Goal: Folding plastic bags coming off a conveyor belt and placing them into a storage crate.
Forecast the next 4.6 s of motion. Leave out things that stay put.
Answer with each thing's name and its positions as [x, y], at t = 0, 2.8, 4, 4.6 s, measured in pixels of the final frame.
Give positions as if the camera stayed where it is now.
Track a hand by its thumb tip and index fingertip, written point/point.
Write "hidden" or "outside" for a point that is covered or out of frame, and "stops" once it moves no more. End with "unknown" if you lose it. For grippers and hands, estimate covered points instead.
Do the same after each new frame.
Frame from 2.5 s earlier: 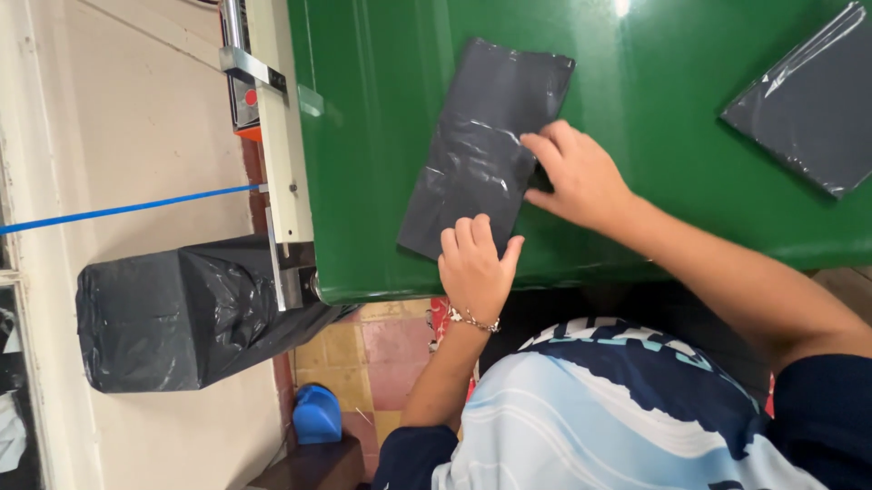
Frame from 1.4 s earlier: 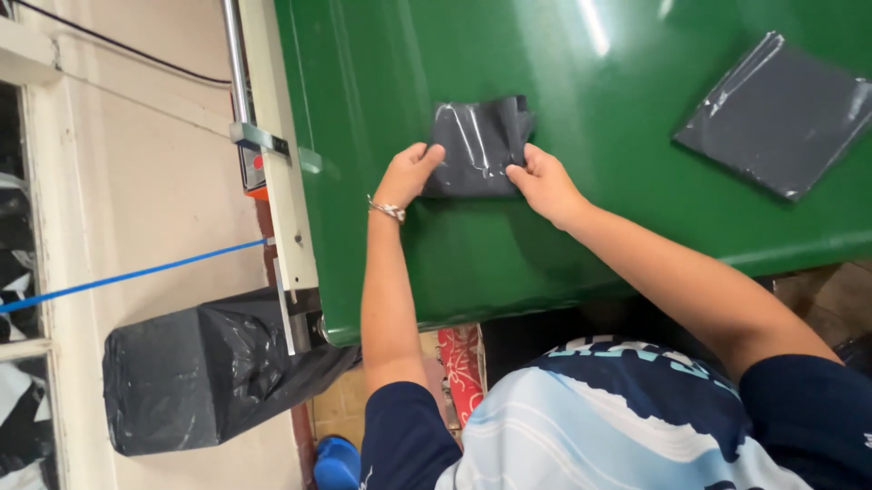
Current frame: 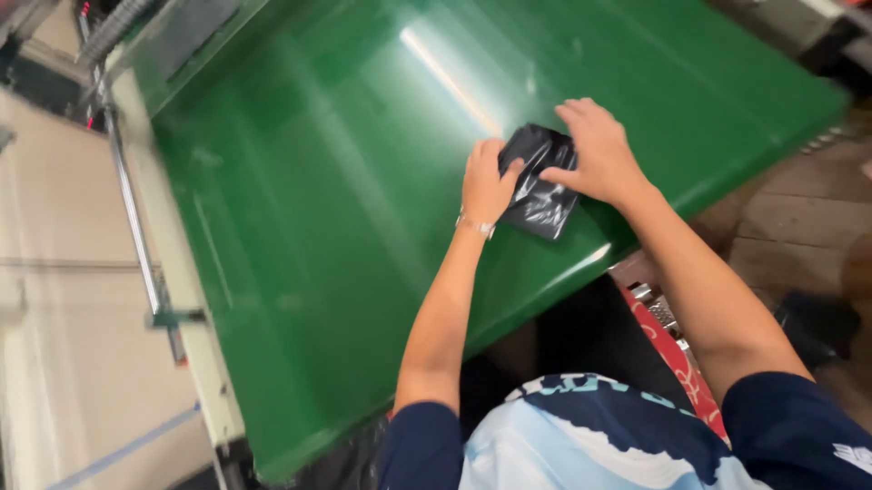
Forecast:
black plastic bag: hidden outside [497, 124] [476, 155]
left hand: [521, 160]/[505, 149] [527, 349]/[524, 343] [568, 289]/[533, 242] [472, 294]/[460, 287]
right hand: [543, 174]/[558, 109] [769, 203]/[772, 182] [636, 133]/[664, 126] [648, 165]/[642, 157]

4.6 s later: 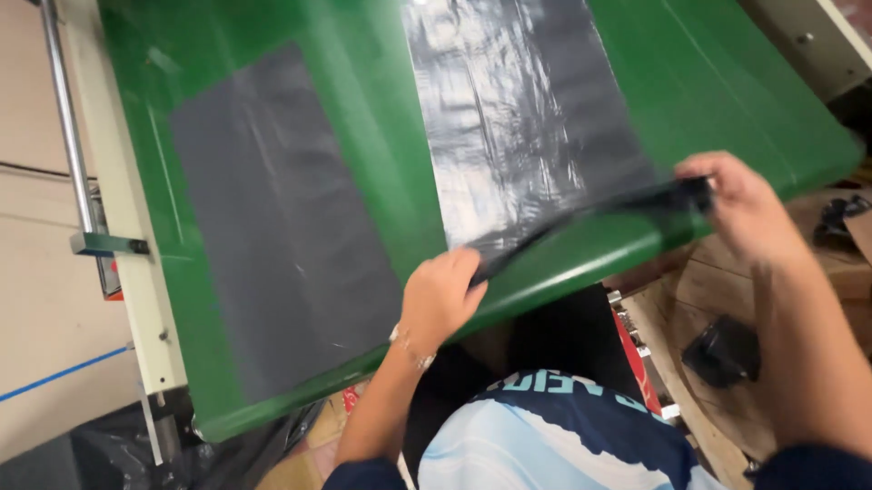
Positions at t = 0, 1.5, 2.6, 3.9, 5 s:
black plastic bag: [529, 136] [495, 204] [499, 187] [540, 184] [549, 167]
black plastic bag: [279, 225] [279, 225] [279, 225] [279, 225] [286, 246]
left hand: [481, 284]/[470, 275] [404, 172]/[378, 134] [397, 218]/[389, 212] [497, 168]/[509, 210] [390, 352]/[348, 306]
right hand: [693, 185]/[683, 174] [512, 115]/[508, 93] [594, 184]/[573, 177] [545, 240]/[540, 254] [387, 294]/[371, 253]

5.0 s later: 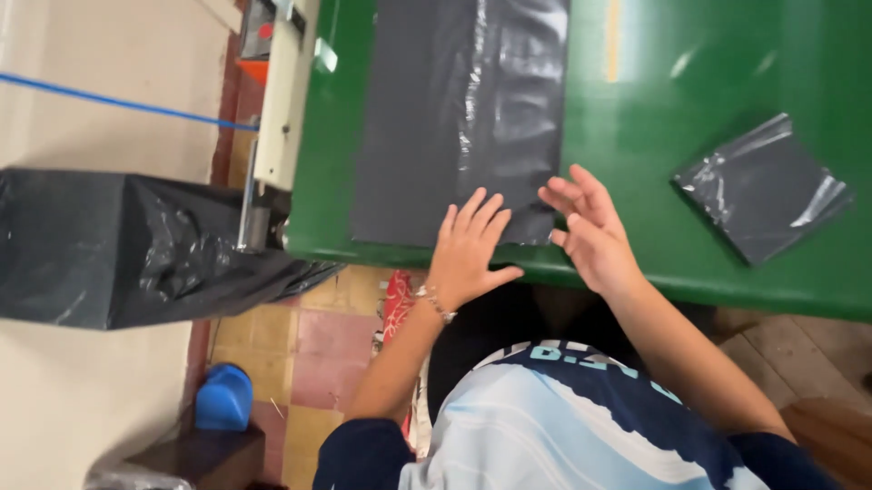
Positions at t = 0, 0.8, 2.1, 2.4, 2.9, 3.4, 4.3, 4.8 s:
black plastic bag: [463, 116] [458, 132] [528, 97] [524, 75] [526, 81] [499, 103] [536, 126] [551, 133]
left hand: [523, 275]/[508, 210] [529, 270]/[512, 218] [448, 60]/[433, 45] outside outside [367, 20]/[424, 45] [481, 202]/[467, 198] [526, 103]/[508, 118]
right hand: [570, 221]/[575, 171] [563, 242]/[566, 192] [644, 85]/[645, 57] outside [579, 3]/outside [576, 94]/[574, 70] [502, 208]/[487, 167] [587, 149]/[579, 142]

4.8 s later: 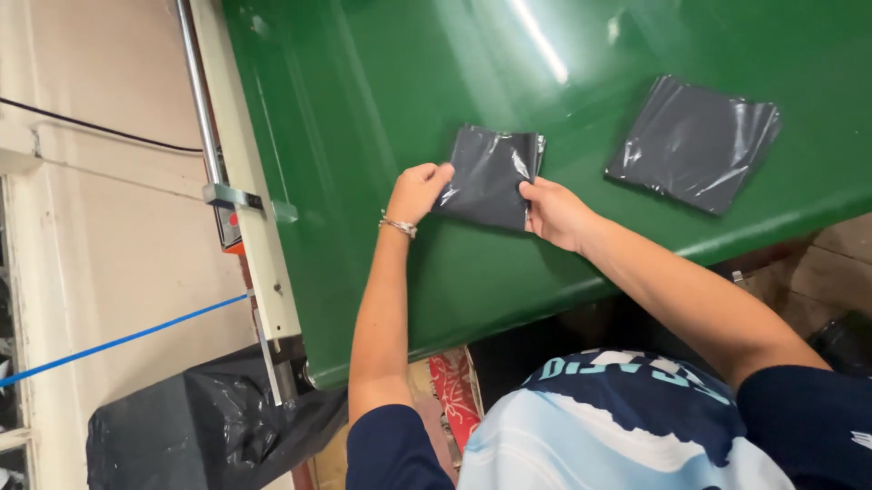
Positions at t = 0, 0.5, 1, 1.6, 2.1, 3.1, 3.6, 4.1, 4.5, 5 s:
black plastic bag: [490, 177] [553, 162] [708, 139] [726, 152] outside outside outside hidden hidden hidden
left hand: [451, 170]/[444, 187] [511, 173]/[499, 167] [657, 111]/[635, 119] [697, 121]/[685, 107] outside [786, 315]/[794, 310] [792, 324]/[795, 318] [667, 305]/[666, 299] [499, 315]/[497, 309] [535, 294]/[534, 292]
right hand: [517, 183]/[509, 180] [580, 187]/[604, 147] [757, 145]/[806, 90] [743, 153]/[831, 70] outside outside outside outside [677, 209]/[688, 188] [678, 224]/[687, 197]

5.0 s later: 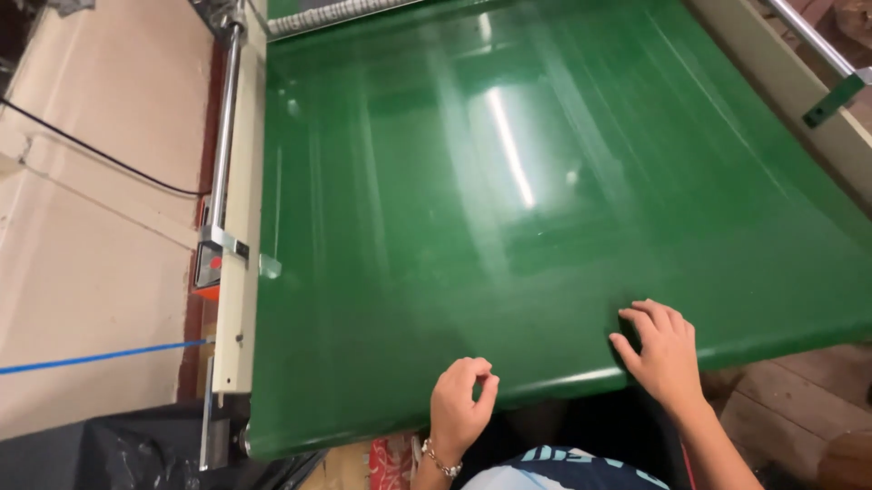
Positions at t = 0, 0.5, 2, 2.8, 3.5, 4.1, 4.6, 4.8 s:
black plastic bag: hidden [557, 12] [675, 198] [635, 239] [601, 223] [612, 210] [606, 243] [613, 245]
left hand: [490, 377]/[489, 375] [523, 377]/[522, 374] [685, 367]/[662, 315] [554, 282]/[548, 283] [521, 178]/[510, 170] [605, 246]/[601, 212] [513, 259]/[515, 228] [537, 237]/[538, 218]
right hand: [616, 338]/[624, 316] [682, 322]/[680, 314] [796, 248]/[825, 227] [740, 282]/[748, 276] [647, 168]/[667, 145] [656, 167]/[658, 151] [688, 264]/[678, 259] [666, 262]/[660, 230]

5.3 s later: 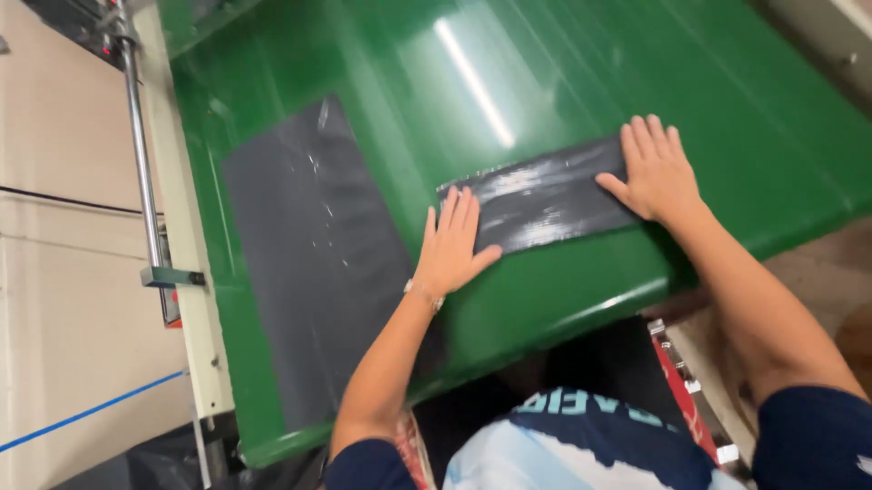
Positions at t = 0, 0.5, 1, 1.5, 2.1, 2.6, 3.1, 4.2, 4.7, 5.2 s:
black plastic bag: [545, 199] [559, 207] [578, 193] [560, 196] stops
black plastic bag: [320, 259] [320, 259] [320, 259] [320, 259] [330, 287] [345, 285] [373, 252] [382, 215] [376, 262] [394, 265]
left hand: [503, 250]/[480, 200] [529, 262]/[525, 260] [536, 186]/[518, 192] [457, 335]/[427, 292] [399, 334]/[395, 324] [300, 419]/[303, 403] [276, 270]/[271, 269] [306, 230]/[315, 225] [298, 303]/[270, 287] [369, 355]/[357, 357]
right hand: [592, 179]/[619, 130] [535, 277]/[530, 269] [607, 218]/[601, 210] [500, 308]/[494, 280] [416, 314]/[369, 295] [417, 319]/[405, 329] [418, 214]/[426, 207] [369, 155]/[363, 141] [421, 268]/[411, 269] [397, 351]/[360, 329]

